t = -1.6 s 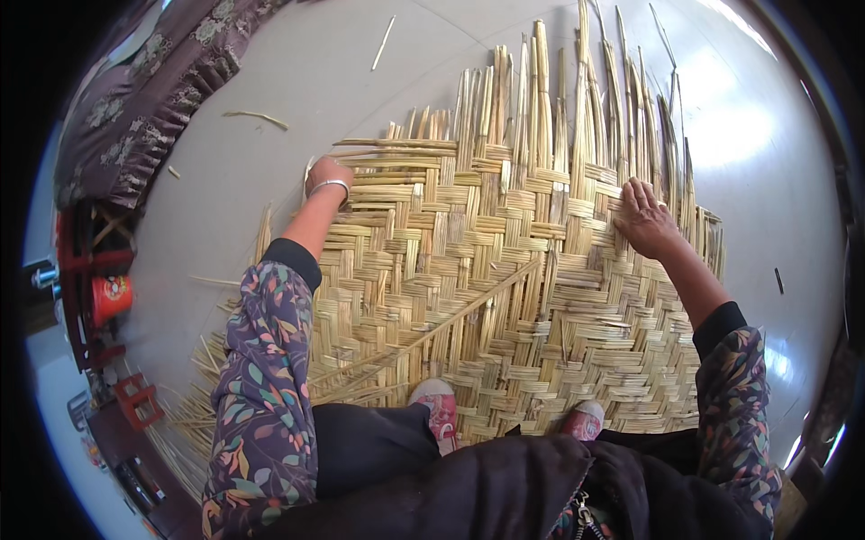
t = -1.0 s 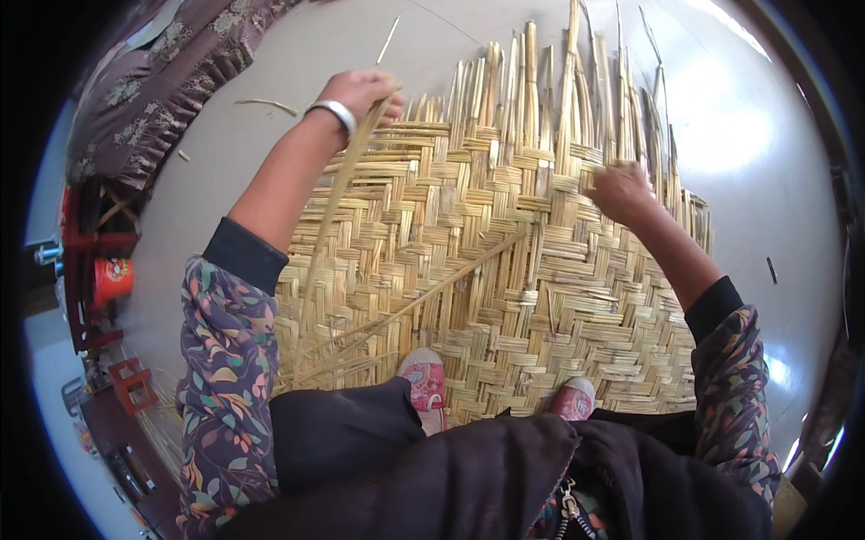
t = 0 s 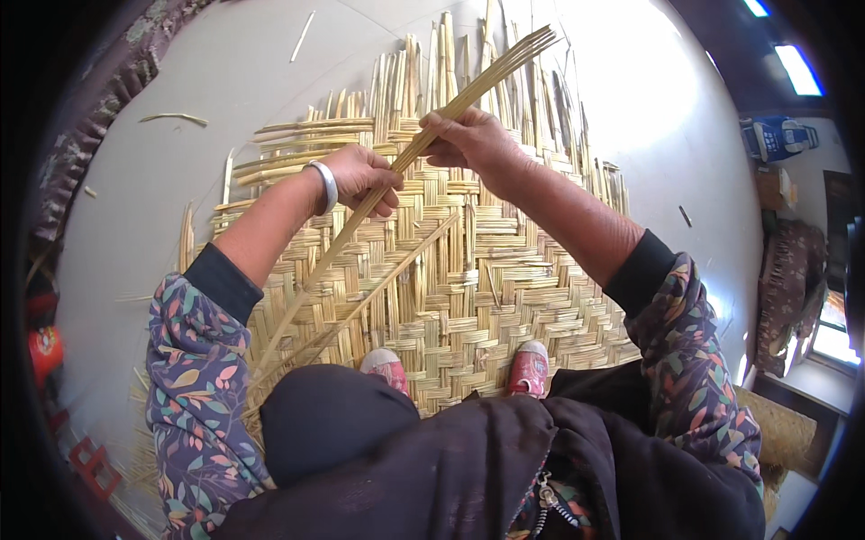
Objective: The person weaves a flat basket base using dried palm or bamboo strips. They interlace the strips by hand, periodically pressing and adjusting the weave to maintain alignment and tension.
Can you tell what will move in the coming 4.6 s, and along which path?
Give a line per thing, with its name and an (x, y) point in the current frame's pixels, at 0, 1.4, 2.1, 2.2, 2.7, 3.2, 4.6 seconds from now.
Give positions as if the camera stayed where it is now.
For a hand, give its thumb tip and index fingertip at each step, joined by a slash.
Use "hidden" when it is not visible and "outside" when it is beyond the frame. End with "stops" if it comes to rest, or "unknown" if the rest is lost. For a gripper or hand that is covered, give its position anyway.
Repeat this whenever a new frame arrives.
flat dried reed strip with a frayed end: (368, 205) (350, 157) (394, 169) (401, 167) (403, 134) (401, 115) (451, 108)
left hand: (406, 178)/(398, 190) (392, 72)/(394, 81) (407, 96)/(405, 106) (410, 96)/(409, 107) (407, 89)/(409, 96) (431, 90)/(427, 96) (489, 130)/(486, 118)
right hand: (432, 115)/(424, 127) (543, 123)/(535, 130) (450, 91)/(445, 98) (443, 82)/(444, 92) (436, 86)/(434, 93) (466, 59)/(449, 61) (543, 127)/(525, 125)

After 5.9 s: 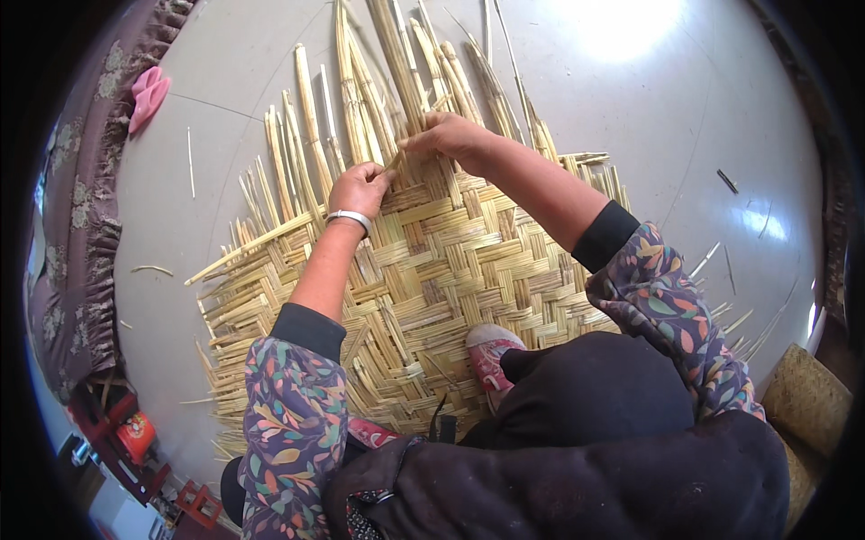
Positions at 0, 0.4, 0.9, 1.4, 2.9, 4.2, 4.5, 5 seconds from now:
flat dried reed strip with a frayed end: (328, 209) (326, 212) (322, 218) (329, 220) (401, 184) (368, 195) (358, 195) (358, 195)
left hand: (392, 174)/(383, 183) (391, 177)/(387, 180) (398, 208)/(379, 182) (399, 209)/(386, 191) (453, 152)/(441, 157) (457, 155)/(448, 152) (435, 123)/(421, 100) (457, 126)/(439, 122)
right hand: (400, 143)/(402, 137) (453, 152)/(451, 148) (467, 159)/(464, 152) (479, 162)/(476, 153) (459, 132)/(462, 125) (469, 135)/(482, 127) (472, 143)/(483, 136) (479, 146)/(485, 136)

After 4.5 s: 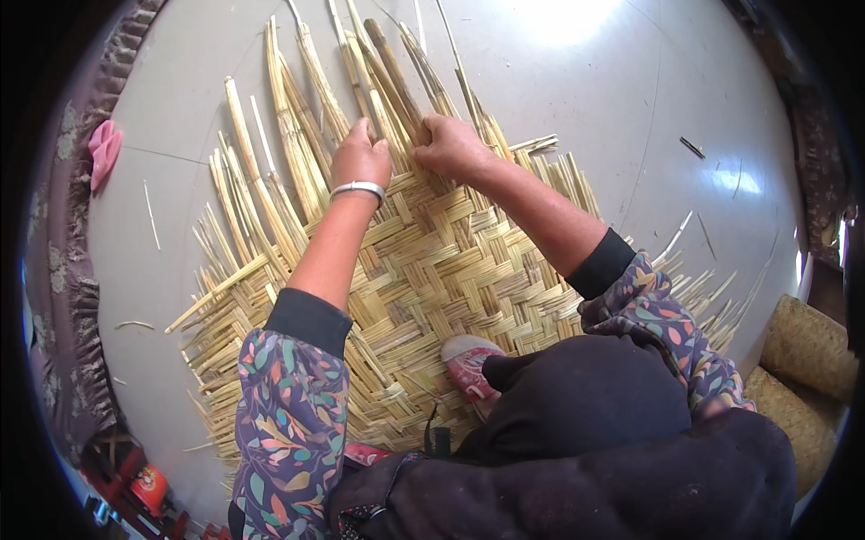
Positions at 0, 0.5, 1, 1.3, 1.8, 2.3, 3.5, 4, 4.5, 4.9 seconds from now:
flat dried reed strip with a frayed end: (299, 240) (299, 240) (299, 240) (313, 229) (292, 237) (292, 237) (270, 245) (280, 246) (278, 242) (269, 258)
left hand: (378, 139)/(361, 118) (400, 139)/(382, 137) (388, 148)/(374, 146) (407, 189)/(392, 164) (426, 209)/(412, 179) (256, 278)/(248, 276) (235, 241)/(240, 235) (253, 238)/(250, 238) (243, 246)/(244, 235) (237, 271)/(236, 266)
right hand: (417, 154)/(428, 144) (424, 156)/(429, 144) (420, 157)/(424, 147) (423, 156)/(429, 150) (420, 157)/(428, 145) (351, 245)/(325, 229) (264, 262)/(271, 257) (267, 245)/(274, 240) (271, 259)/(270, 249) (280, 246)/(273, 244)

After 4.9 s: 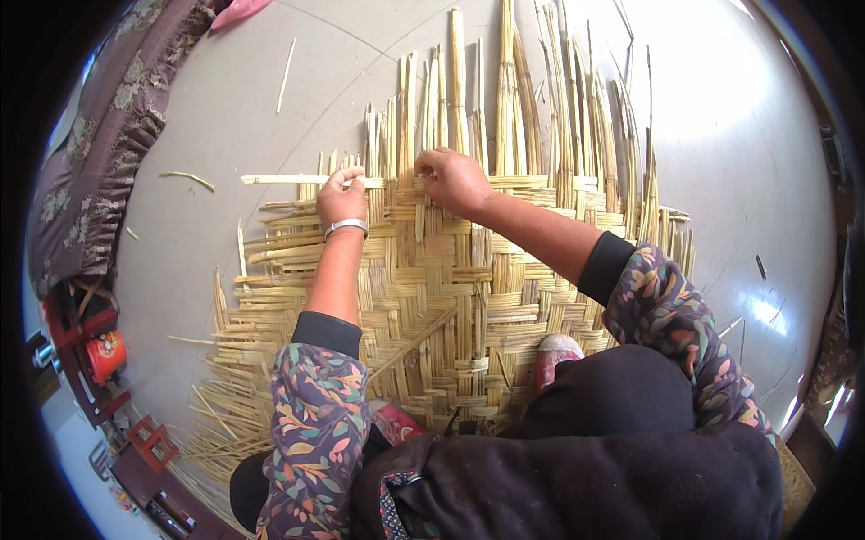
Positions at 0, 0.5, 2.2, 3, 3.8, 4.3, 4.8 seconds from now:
flat dried reed strip with a frayed end: (392, 184) (393, 190) (422, 175) stops
left hand: (359, 179)/(359, 173) (359, 198)/(343, 179) (435, 236)/(413, 201) (314, 307)/(307, 294) (484, 131)/(465, 109) (485, 136)/(469, 131) (474, 135)/(453, 101)
right hand: (432, 177)/(423, 172) (442, 220)/(423, 203) (503, 219)/(503, 181) (515, 223)/(500, 194) (520, 239)/(503, 212) (518, 251)/(497, 216) (515, 246)/(497, 212)

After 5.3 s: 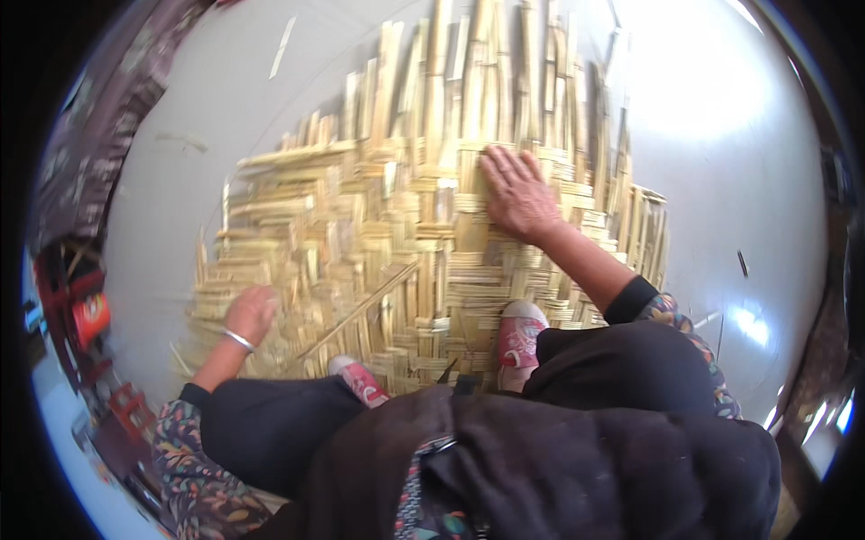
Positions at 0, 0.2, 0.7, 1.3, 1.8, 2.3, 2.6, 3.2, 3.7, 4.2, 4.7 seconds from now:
long flat dried reed strip: hidden hidden (227, 380) (227, 380) (234, 372) (195, 379) (197, 345) (180, 294) (180, 260) (368, 263) (424, 260)
left hand: (272, 306)/(269, 291) (308, 345)/(301, 327) (330, 349)/(324, 337) (287, 361)/(282, 350) (275, 354)/(272, 348) (243, 323)/(238, 315) (265, 250)/(252, 238) (240, 242)/(249, 233) (265, 211)/(271, 204) (388, 212)/(379, 209) (407, 234)/(393, 228)
right hand: (492, 192)/(486, 154) (507, 191)/(505, 156) (560, 193)/(544, 172) (466, 225)/(453, 211) (483, 220)/(471, 205) (426, 246)/(423, 227) (255, 224)/(290, 214) (290, 119)/(292, 125) (307, 112)/(301, 122) (480, 122)/(465, 145) (505, 149)/(499, 163)

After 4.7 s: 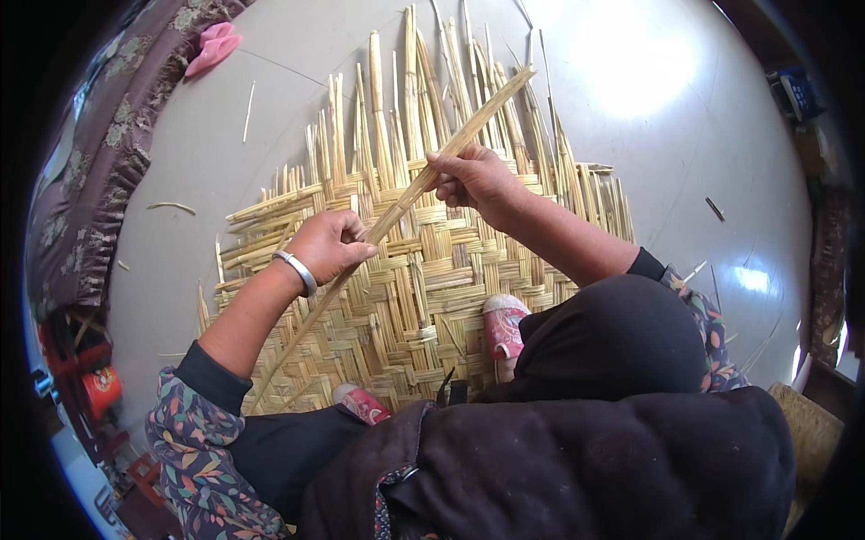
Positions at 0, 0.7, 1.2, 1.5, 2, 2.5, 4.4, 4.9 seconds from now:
long flat dried reed strip: (370, 239) (380, 244) (388, 224) (384, 222) (384, 219) (399, 212) hidden (525, 92)
left hand: (371, 251)/(357, 248) (380, 246)/(374, 248) (375, 233)/(379, 235) (372, 236)/(374, 238) (377, 230)/(369, 230) (383, 253)/(369, 263) (351, 229)/(348, 230) (345, 189)/(348, 192)
right hand: (432, 155)/(431, 170) (402, 211)/(397, 219) (416, 194)/(407, 207) (416, 199)/(406, 213) (417, 193)/(410, 209) (430, 173)/(425, 182) unknown

